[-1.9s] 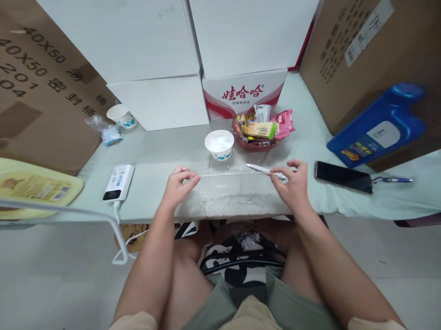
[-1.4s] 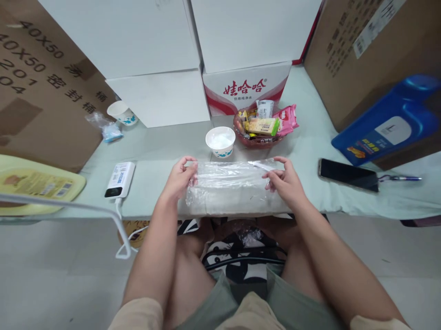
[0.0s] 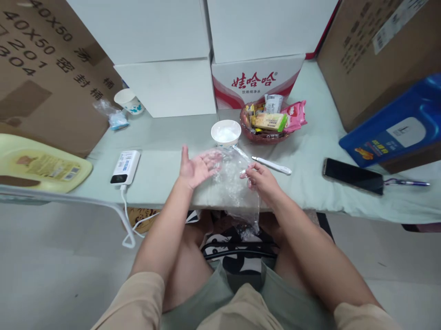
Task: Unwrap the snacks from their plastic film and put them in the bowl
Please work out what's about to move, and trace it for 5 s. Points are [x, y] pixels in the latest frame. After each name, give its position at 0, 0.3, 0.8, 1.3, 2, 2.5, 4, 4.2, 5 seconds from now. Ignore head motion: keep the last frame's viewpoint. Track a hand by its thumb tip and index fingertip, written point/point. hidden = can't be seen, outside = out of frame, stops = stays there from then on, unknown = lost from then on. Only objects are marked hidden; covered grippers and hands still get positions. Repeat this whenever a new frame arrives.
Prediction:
clear plastic film: [234, 183] [229, 181] [235, 185] [233, 186] [233, 177] [234, 170] [237, 163] [209, 147] hidden
left hand: [203, 143]/[217, 156] [232, 168]/[229, 166] [225, 170]/[222, 166] [221, 178]/[224, 168] [224, 169]/[223, 155] [227, 168]/[226, 164] [236, 158]/[235, 159] [209, 140]/[207, 144] [226, 142]/[230, 142]
right hand: [241, 173]/[248, 174] [240, 170]/[242, 172] [250, 171]/[247, 164] [258, 178]/[247, 181] [245, 171]/[252, 151] [244, 169]/[247, 168] [245, 163]/[246, 165] [250, 158]/[250, 162] [246, 158]/[243, 162]

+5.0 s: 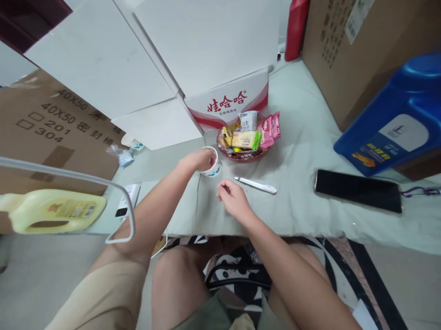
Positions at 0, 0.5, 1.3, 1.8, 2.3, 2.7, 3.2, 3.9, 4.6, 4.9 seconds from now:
clear plastic film: [119, 153] [119, 153] [119, 153] [116, 157] [120, 149] [194, 187] [212, 196] [203, 198] [196, 190] [198, 190]
blue snack packet: [126, 159] [126, 159] [126, 159] [122, 161] [119, 148] [190, 192] [213, 196] [200, 196] [193, 189] [195, 190]
white utility knife: [256, 185] [256, 185] [256, 185] [256, 185] [256, 185] [256, 185] [256, 185] [256, 185] [253, 182] [227, 191]
left hand: [208, 168]/[212, 167] [214, 166]/[216, 164] [171, 157]/[176, 159] [139, 163]/[132, 160] [120, 152]/[114, 156] [200, 202]/[201, 183] [215, 199]/[213, 183] [202, 196]/[207, 187] [199, 190]/[200, 185] [206, 196]/[197, 179]
right hand: [219, 188]/[217, 192] [218, 188]/[217, 193] [204, 200]/[204, 198] [197, 212]/[195, 208] [196, 210]/[194, 207] [218, 204]/[227, 178] [215, 204]/[214, 185] [215, 200]/[223, 183] [254, 190]/[253, 188] [224, 202]/[225, 208]

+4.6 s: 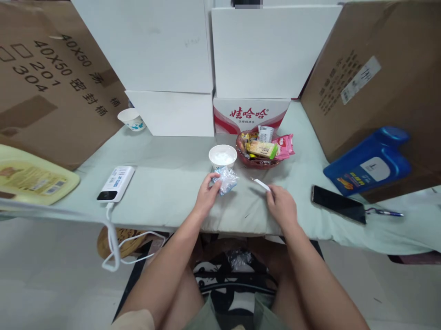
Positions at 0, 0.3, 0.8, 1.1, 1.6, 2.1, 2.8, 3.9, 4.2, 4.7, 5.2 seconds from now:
clear plastic film: [225, 180] [221, 180] [229, 179] [249, 192] [240, 185] [230, 195] [231, 198] [218, 186] [209, 184] [216, 183] [213, 184]
blue snack packet: [222, 179] [220, 180] [222, 180] [238, 194] [230, 189] [225, 193] [231, 198] [271, 180] [262, 144] [255, 147] [256, 147]
white utility knife: [263, 185] [244, 188] [255, 188] [255, 191] [259, 194] stops
left hand: [224, 181]/[220, 178] [227, 189]/[218, 172] [226, 185]/[215, 177] [231, 183]/[231, 186] [225, 188]/[221, 177] [229, 200]/[223, 194] [212, 182]/[205, 183] [204, 169]/[201, 175] [205, 171]/[203, 176] [205, 171]/[204, 176] [201, 171]/[199, 175]
right hand: [268, 192]/[264, 190] [249, 195]/[243, 203] [261, 194]/[256, 193] [262, 198]/[256, 186] [245, 202]/[245, 185] [231, 227]/[227, 231] [239, 214]/[228, 210] [262, 184]/[272, 177] [264, 152]/[259, 137] [264, 148]/[259, 146] [261, 150]/[256, 140]

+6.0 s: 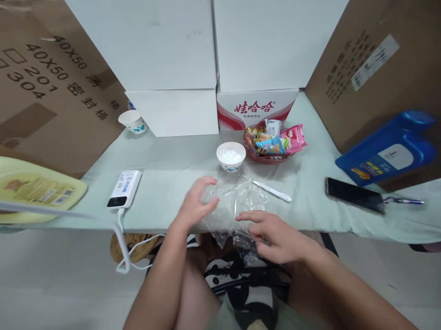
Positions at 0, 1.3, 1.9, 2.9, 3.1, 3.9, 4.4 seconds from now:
clear plastic film: [233, 209] [241, 201] [239, 196] [242, 205] [241, 204] [241, 197] [241, 202]
left hand: [217, 197]/[218, 185] [207, 179]/[207, 185] [202, 178]/[203, 190] [219, 196]/[214, 198] [217, 193]/[209, 196] [206, 183]/[204, 185] [210, 188]/[208, 190]
right hand: [259, 245]/[263, 248] [275, 214]/[277, 190] [276, 197]/[275, 195] [270, 195]/[272, 200] [271, 195]/[272, 200] [281, 198]/[283, 197] [278, 198]/[277, 194]

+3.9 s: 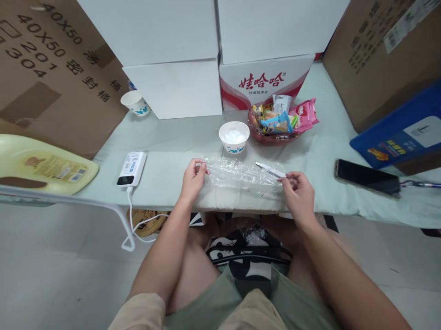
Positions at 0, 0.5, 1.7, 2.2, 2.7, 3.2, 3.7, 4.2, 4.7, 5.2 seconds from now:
clear plastic film: [241, 178] [242, 183] [239, 197] [238, 181] [244, 175] [240, 185] [233, 180] [239, 180] [241, 175] [243, 163]
left hand: [206, 164]/[204, 166] [211, 169]/[208, 172] [225, 176]/[224, 156] [221, 160]/[224, 159] [231, 169]/[231, 165] [228, 171]/[227, 170] [228, 170]/[221, 155] [228, 160]/[227, 160] [231, 167]/[228, 164] [227, 172]/[221, 155]
right hand: [282, 179]/[285, 178] [279, 179]/[279, 176] [259, 211]/[262, 183] [242, 173]/[248, 175] [254, 171]/[249, 168] [258, 176]/[256, 164] [241, 186]/[237, 185] [248, 173]/[251, 171] [254, 172]/[252, 167] [252, 169]/[258, 158]

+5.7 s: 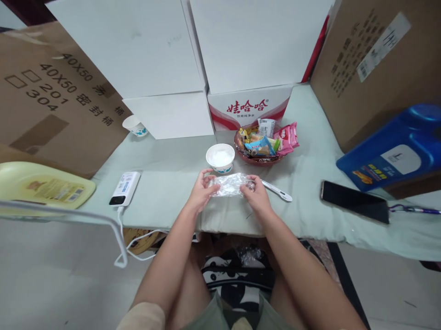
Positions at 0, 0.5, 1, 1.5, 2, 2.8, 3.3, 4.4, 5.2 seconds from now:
clear plastic film: [229, 185] [233, 179] [207, 151] [225, 165] hidden hidden hidden hidden hidden
blue snack packet: [260, 147] [260, 147] [260, 147] [260, 147] [260, 147] [268, 152] [295, 163] [307, 127] [305, 93]
white paper cup with teal pattern: [220, 159] [220, 159] [220, 159] [220, 159] [220, 159] [218, 129] [319, 109] [292, 100] hidden
red bowl of snacks: [262, 145] [262, 145] [262, 145] [262, 145] [262, 145] [265, 150] [297, 160] [305, 127] [304, 99]
left hand: [222, 188]/[211, 171] [214, 181]/[208, 182] [207, 152]/[202, 151] [219, 167]/[225, 168] [228, 168]/[229, 170] [227, 142]/[226, 140] [319, 113]/[322, 110] [224, 192]/[226, 192] [226, 198]/[229, 202]
right hand: [241, 185]/[246, 178] [240, 185]/[239, 184] [237, 179]/[236, 182] [240, 182]/[239, 185] [236, 181]/[233, 184] [264, 170]/[267, 170] [292, 182]/[295, 182] [298, 141]/[302, 140] [293, 125]/[297, 115]

